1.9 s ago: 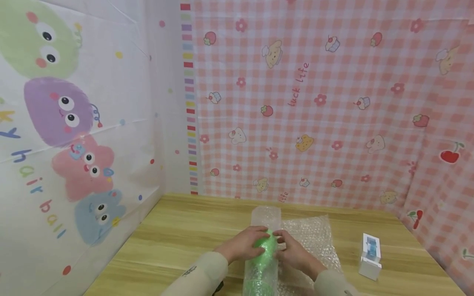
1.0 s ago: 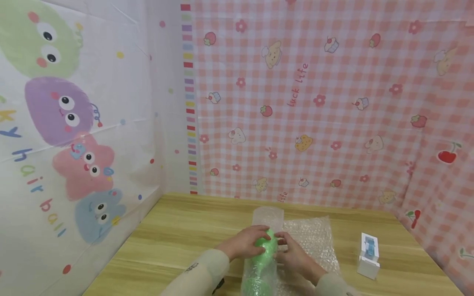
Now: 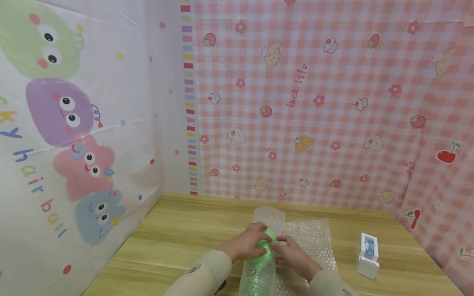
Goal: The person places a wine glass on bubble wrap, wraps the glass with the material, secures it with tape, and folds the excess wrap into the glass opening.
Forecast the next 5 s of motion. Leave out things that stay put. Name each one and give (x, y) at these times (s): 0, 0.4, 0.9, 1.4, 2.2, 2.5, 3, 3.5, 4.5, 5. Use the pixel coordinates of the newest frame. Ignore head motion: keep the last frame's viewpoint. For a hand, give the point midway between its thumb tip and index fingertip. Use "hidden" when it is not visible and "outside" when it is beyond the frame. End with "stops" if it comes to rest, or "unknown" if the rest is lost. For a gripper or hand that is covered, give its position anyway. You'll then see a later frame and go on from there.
right hand: (270, 237) (272, 238) (273, 237) (272, 240) (274, 241) (274, 242) (277, 244) (278, 245) (276, 244) (273, 240)

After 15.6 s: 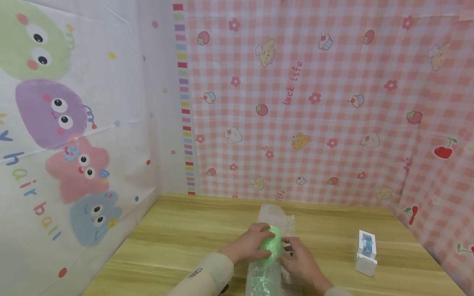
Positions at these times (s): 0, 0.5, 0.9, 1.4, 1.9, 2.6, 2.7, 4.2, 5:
right hand: (276, 243) (277, 244) (277, 246) (276, 242) (279, 244) (282, 244) (282, 244) (291, 256) unknown

